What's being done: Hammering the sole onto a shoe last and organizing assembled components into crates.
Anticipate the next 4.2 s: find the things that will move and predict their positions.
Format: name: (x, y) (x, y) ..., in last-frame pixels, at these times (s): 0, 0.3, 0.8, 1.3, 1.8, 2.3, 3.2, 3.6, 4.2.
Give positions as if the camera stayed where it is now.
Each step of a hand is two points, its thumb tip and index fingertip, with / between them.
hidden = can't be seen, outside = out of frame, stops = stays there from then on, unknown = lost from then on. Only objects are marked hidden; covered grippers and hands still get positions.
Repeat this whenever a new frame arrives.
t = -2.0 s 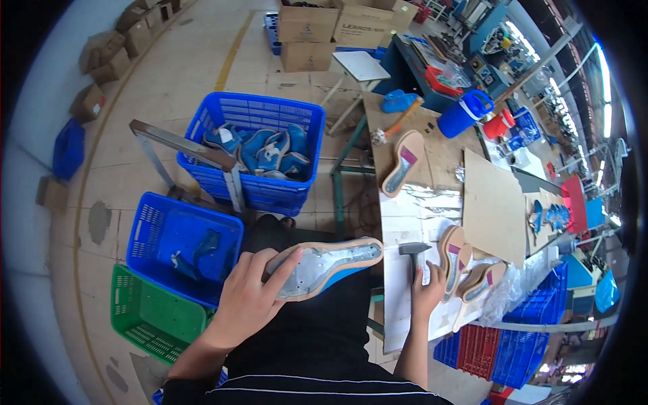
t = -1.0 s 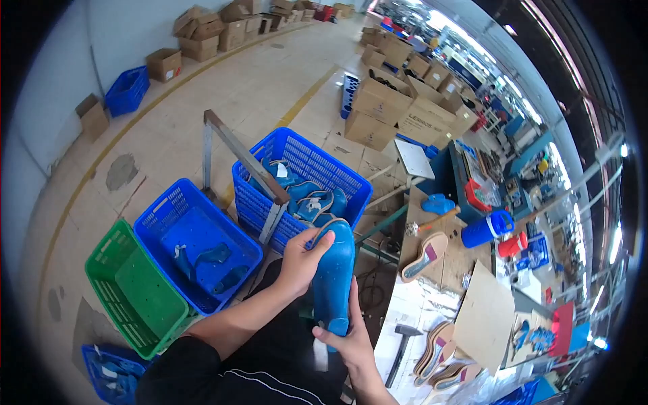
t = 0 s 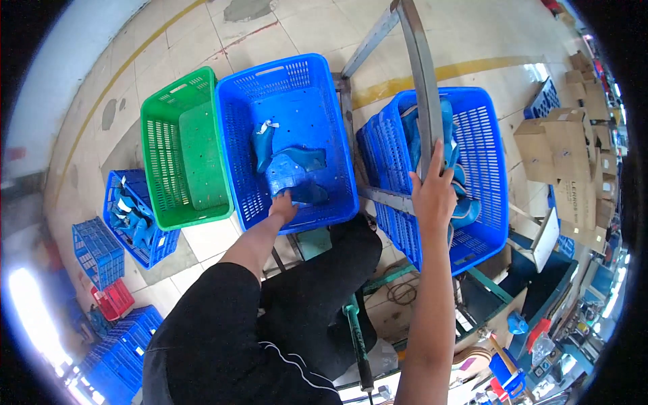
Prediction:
blue shoe last: (301, 159) (301, 159) (309, 167) (313, 202) (340, 249) (380, 390) outside outside outside
left hand: (298, 205)/(289, 192) (295, 173)/(294, 155) (287, 172)/(292, 164) (290, 206)/(298, 200) (295, 259)/(332, 243) (332, 365)/(375, 360) outside outside outside/(412, 382)
right hand: (418, 173)/(442, 141) (426, 178)/(449, 146) (424, 179)/(447, 147) (424, 173)/(446, 143) (425, 246)/(442, 214) outside/(371, 381) (329, 392)/(347, 382) (338, 394)/(353, 384) outside

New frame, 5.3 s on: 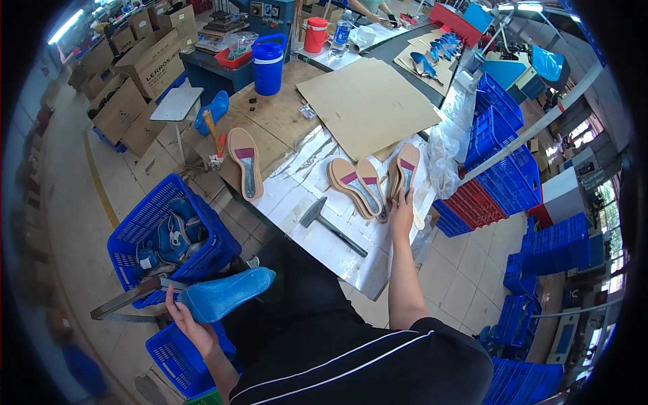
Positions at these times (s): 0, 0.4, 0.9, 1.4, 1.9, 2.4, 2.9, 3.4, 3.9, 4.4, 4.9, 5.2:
tan insole with purple patch: (352, 184) (352, 184) (352, 184) (352, 184) (352, 184) (352, 184) (352, 184) (347, 184) (257, 240) (224, 296) (221, 300) (226, 300)
stack of tan insoles: (404, 170) (404, 170) (405, 170) (402, 168) (410, 157) stops
left hand: (176, 303)/(169, 286) (176, 302)/(172, 286) (176, 300)/(174, 285) (182, 305)/(181, 293) (188, 306)/(188, 296) (185, 302)/(185, 293) (179, 299)/(180, 288) (179, 301)/(180, 290) (180, 305)/(182, 285) (196, 304)/(189, 290) (212, 325)/(184, 292) (215, 329)/(211, 303)
right hand: (395, 201)/(402, 188) (394, 201)/(402, 188) (393, 201)/(402, 187) (387, 198)/(408, 175) (395, 179)/(417, 158) (362, 207)/(372, 188) (362, 206)/(367, 191) (359, 208)/(362, 196) (298, 237)/(293, 240) (263, 298)/(246, 266) (268, 296)/(252, 269) (266, 294)/(251, 268)

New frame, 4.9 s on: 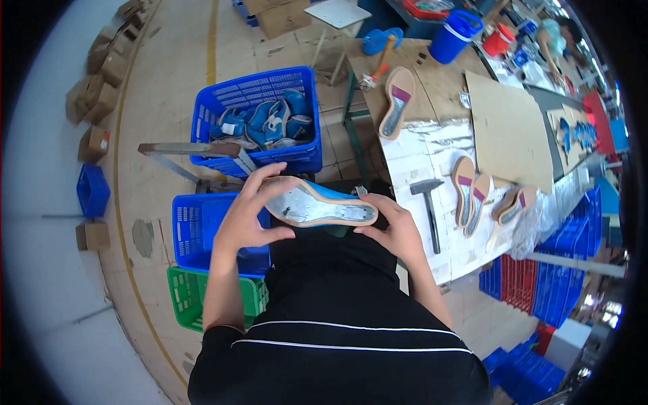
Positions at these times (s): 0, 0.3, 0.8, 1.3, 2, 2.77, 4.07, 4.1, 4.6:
tan insole with purple patch: (319, 207) (321, 211) (319, 214) (320, 214) (322, 216) (327, 220) stops
left hand: (291, 225)/(290, 177) (285, 229)/(307, 203) (281, 232)/(309, 209) (291, 234)/(307, 209) (296, 238)/(306, 214) (312, 243)/(306, 222) (291, 249)/(306, 222) (293, 249)/(307, 222) (310, 243)/(302, 221)
right hand: (359, 231)/(365, 198) (360, 229)/(364, 196) (375, 209)/(363, 197) (374, 208)/(362, 196) (370, 223)/(362, 196) (372, 220)/(362, 198) (376, 205)/(361, 199) stops

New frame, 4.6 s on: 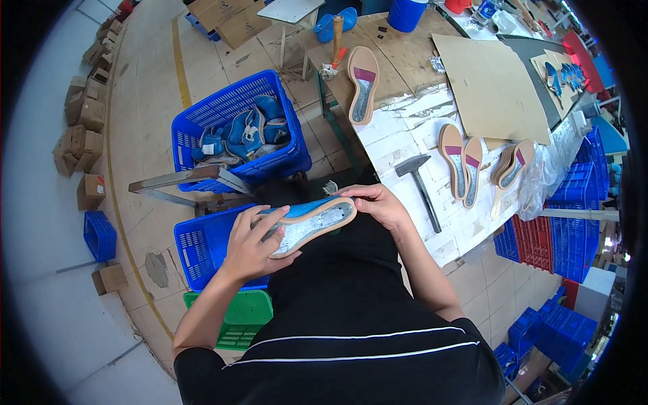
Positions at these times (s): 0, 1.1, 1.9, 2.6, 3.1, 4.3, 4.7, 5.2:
black hammer: (421, 187) (420, 179) (383, 223) (391, 228) (529, 342) (417, 217) (417, 196) (419, 197)
blue shoe last: (302, 213) (305, 212) (307, 219) (308, 220) (308, 218) (304, 215) (308, 207) (305, 197)
tan insole with purple patch: (307, 227) (314, 223) (316, 230) (316, 229) (316, 227) (309, 227) (309, 216) (315, 206)
left hand: (294, 252)/(280, 233) (290, 246)/(311, 228) (296, 255)/(312, 231) (298, 252)/(313, 230) (299, 253)/(312, 228) (274, 236)/(274, 212) (276, 218)/(269, 187) (262, 207)/(261, 183)
right hand: (353, 203)/(340, 193) (419, 192)/(431, 185) (386, 240)/(394, 238) (416, 255)/(417, 248) (498, 359)/(496, 294) (416, 224)/(412, 241) (414, 202)/(406, 215) (414, 207)/(420, 197)

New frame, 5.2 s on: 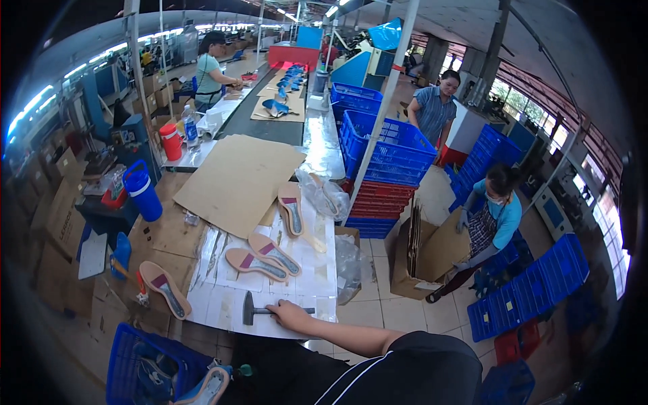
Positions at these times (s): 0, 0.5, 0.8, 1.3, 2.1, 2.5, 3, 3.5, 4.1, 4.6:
blue shoe last: (200, 389) (200, 394) (200, 402) outside (175, 359) outside hidden hidden hidden hidden
tan insole with purple patch: (211, 388) (209, 397) outside outside (180, 364) hidden hidden hidden hidden hidden
left hand: outside/(172, 402) outside outside outside outside outside outside outside outside outside
right hand: (274, 318)/(269, 308) (245, 383)/(216, 365) (234, 384)/(207, 377) (237, 391)/(225, 381) (153, 358)/(163, 359) outside outside outside outside outside

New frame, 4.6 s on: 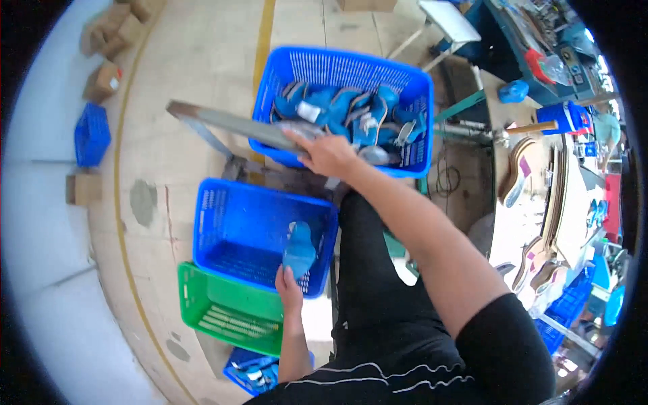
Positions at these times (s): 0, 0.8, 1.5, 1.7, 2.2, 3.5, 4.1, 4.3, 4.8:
blue shoe last with white tag: (299, 250) (451, 314) (459, 301) (470, 299) (463, 289) (446, 268) (436, 256) stops
left hand: (284, 269)/(288, 264) (380, 315)/(393, 283) (408, 285)/(416, 259) (427, 281)/(431, 260) (414, 260)/(420, 245) (401, 242)/(405, 233) (428, 234)/(436, 231) (432, 238)/(433, 232) (429, 246)/(425, 225)
right hand: (302, 161)/(288, 130) (497, 295)/(484, 275) (509, 300)/(494, 287) (512, 296)/(496, 285) (511, 295)/(493, 283) (496, 283)/(478, 265) (537, 279)/(548, 289) (533, 277)/(543, 285) (534, 283)/(540, 286)

